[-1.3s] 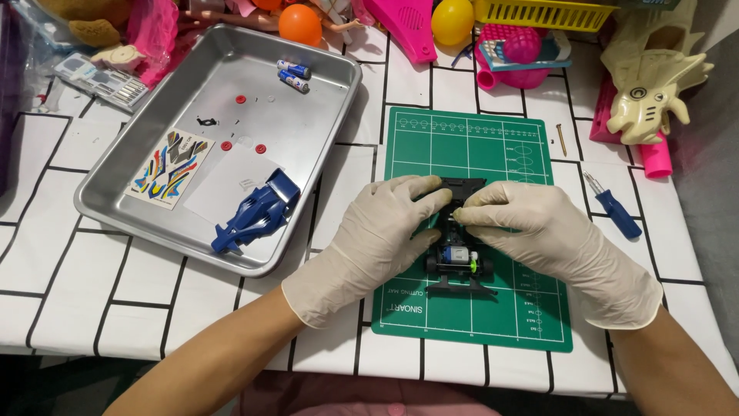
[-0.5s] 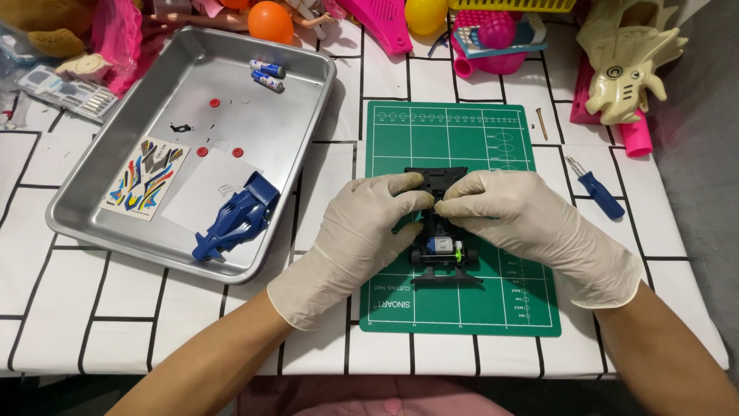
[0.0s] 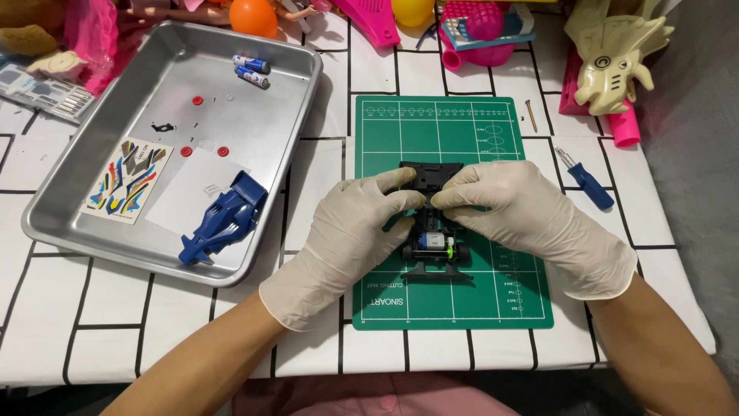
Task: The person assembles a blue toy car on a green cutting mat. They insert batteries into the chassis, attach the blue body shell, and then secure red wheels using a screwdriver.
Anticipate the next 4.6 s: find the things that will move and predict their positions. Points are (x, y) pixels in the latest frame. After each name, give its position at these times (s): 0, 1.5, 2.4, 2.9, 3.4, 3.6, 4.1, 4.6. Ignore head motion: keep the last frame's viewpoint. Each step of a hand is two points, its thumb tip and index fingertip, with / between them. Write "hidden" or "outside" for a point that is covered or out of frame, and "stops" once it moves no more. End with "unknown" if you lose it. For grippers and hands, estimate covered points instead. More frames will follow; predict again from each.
left hand: (404, 220)/(422, 199) (406, 219)/(421, 205) (406, 216)/(423, 205) (405, 215)/(426, 202) (404, 214)/(435, 198) (406, 214)/(431, 200) (406, 215)/(425, 196) (405, 213)/(421, 174)
right hand: (449, 208)/(435, 202) (450, 210)/(442, 200) (450, 205)/(444, 198) (455, 199)/(452, 194) (447, 209)/(442, 200) (449, 207)/(442, 196) (450, 206)/(442, 200) (462, 193)/(448, 154)

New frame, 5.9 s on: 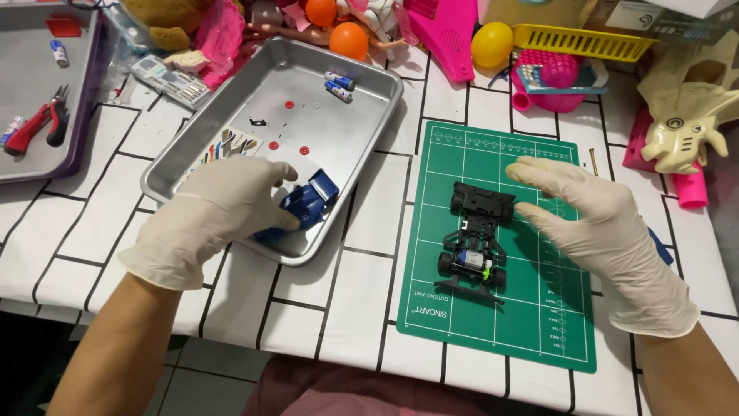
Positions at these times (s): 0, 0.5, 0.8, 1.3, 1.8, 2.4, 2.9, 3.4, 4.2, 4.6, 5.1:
blue toy car body shell: (300, 206) (309, 188) (363, 173) (483, 199) (512, 205) (540, 204) (512, 219) (500, 210) (474, 234) stops
left hand: (296, 225)/(293, 175) (304, 202)/(295, 171) (348, 186)/(343, 182) (450, 201)/(464, 186) (484, 180)/(504, 153) (489, 193)/(497, 139) (466, 270)/(481, 185) (461, 275)/(470, 175) (440, 288)/(469, 197) (441, 285)/(469, 198) (441, 284)/(467, 203)
right hand: (518, 210)/(513, 174) (520, 208)/(516, 176) (515, 210)/(511, 180) (532, 213)/(524, 161) (543, 239)/(539, 210) (576, 234)/(572, 198) (534, 249)/(527, 214) (517, 228)/(514, 200) (483, 284)/(472, 243) (485, 290)/(474, 250) (485, 289)/(473, 249)

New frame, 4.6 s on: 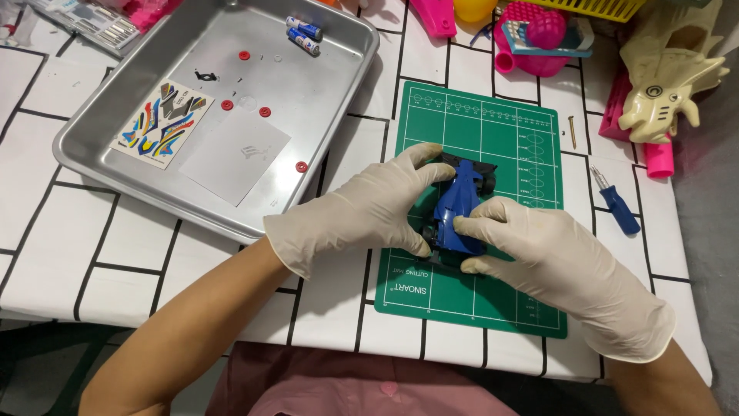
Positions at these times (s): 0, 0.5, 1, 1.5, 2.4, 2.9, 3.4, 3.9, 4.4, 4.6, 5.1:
small black plastic clip: (206, 76) (206, 76) (206, 76) (206, 76) (212, 67) (451, 179) (473, 209) (478, 216) hidden hidden hidden
left hand: (422, 262)/(452, 169) (423, 261)/(450, 175) (425, 265)/(458, 167) (407, 154)/(427, 108) (213, 70)/(210, 63) (442, 182)/(445, 171) (459, 209)/(465, 201) (468, 222)/(469, 218) (442, 271)/(482, 195) (420, 301)/(478, 204) (423, 273)/(476, 201)
right hand: (468, 267)/(459, 225) (468, 265)/(458, 224) (466, 267)/(462, 223) (505, 263)/(500, 212) (520, 193)/(522, 174) (496, 215)/(501, 191) (477, 219)/(481, 207) (487, 222)/(489, 205) (480, 252)/(474, 242) (480, 255)/(462, 252) (466, 245)/(453, 244)

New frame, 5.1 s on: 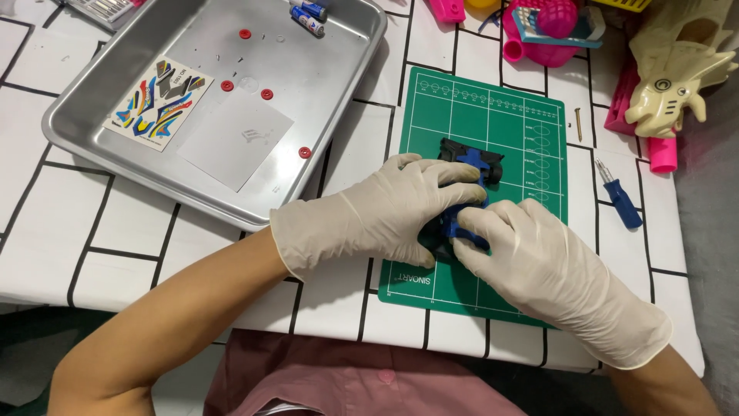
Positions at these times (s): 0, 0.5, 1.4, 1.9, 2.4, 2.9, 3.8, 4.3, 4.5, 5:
blue toy car body shell: (465, 206) (470, 202) (472, 193) (471, 186) stops
black toy car chassis: (463, 206) (461, 207) (464, 200) (465, 193) stops
left hand: (426, 265)/(482, 193) (432, 267)/(484, 197) (433, 257)/(489, 189) (436, 254)/(487, 185) (438, 256)/(485, 184) (436, 256)/(484, 183) (436, 255)/(485, 183) stops
right hand: (472, 237)/(460, 236) (461, 246)/(465, 240) (467, 244)/(468, 243) (476, 227)/(475, 234) (478, 225)/(469, 223) (471, 229)/(477, 236) (468, 229)/(476, 241) (472, 221)/(477, 237) (471, 220)/(479, 234) (472, 232)/(478, 234)

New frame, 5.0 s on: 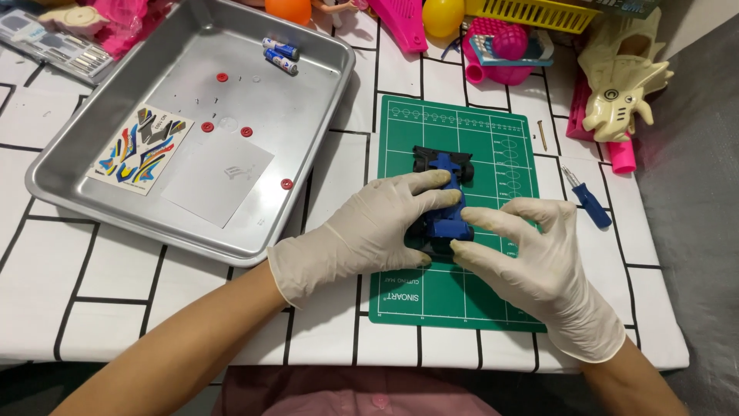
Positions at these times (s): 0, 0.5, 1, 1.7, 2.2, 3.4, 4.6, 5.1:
small red wheel: (246, 132) (246, 132) (246, 132) (246, 132) (246, 132) (249, 139) (378, 237) (417, 251)
left hand: (424, 266)/(460, 193) (425, 268)/(459, 195) (424, 266)/(458, 193) (430, 284)/(457, 181) (403, 185)/(427, 136) (243, 141)/(246, 130) (379, 247)/(386, 243) (408, 263)/(417, 258)
right hand: (452, 246)/(457, 247) (450, 237)/(452, 245) (453, 238)/(456, 246) (506, 211)/(529, 161) (521, 161)/(544, 80) (510, 157)/(522, 133) (504, 162)/(512, 137) (495, 168)/(498, 148)

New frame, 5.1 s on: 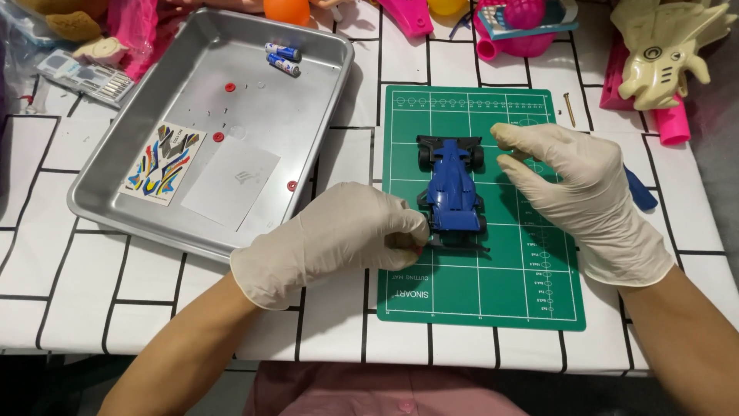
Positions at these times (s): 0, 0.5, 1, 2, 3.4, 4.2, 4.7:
small red wheel: hidden hidden hidden (220, 135) (423, 231) (460, 229) (463, 237)
left hand: (410, 257)/(420, 252) (412, 254)/(417, 246) (402, 259)/(428, 245) (212, 145)/(226, 124) (419, 239)/(420, 227) (457, 238)/(457, 230) (462, 244)/(467, 236)
right hand: (500, 152)/(500, 130) (497, 156)/(494, 136) (500, 154)/(497, 135) (511, 148)/(508, 133) (461, 231)/(473, 219) (465, 238)/(477, 230) (461, 239)/(481, 231)

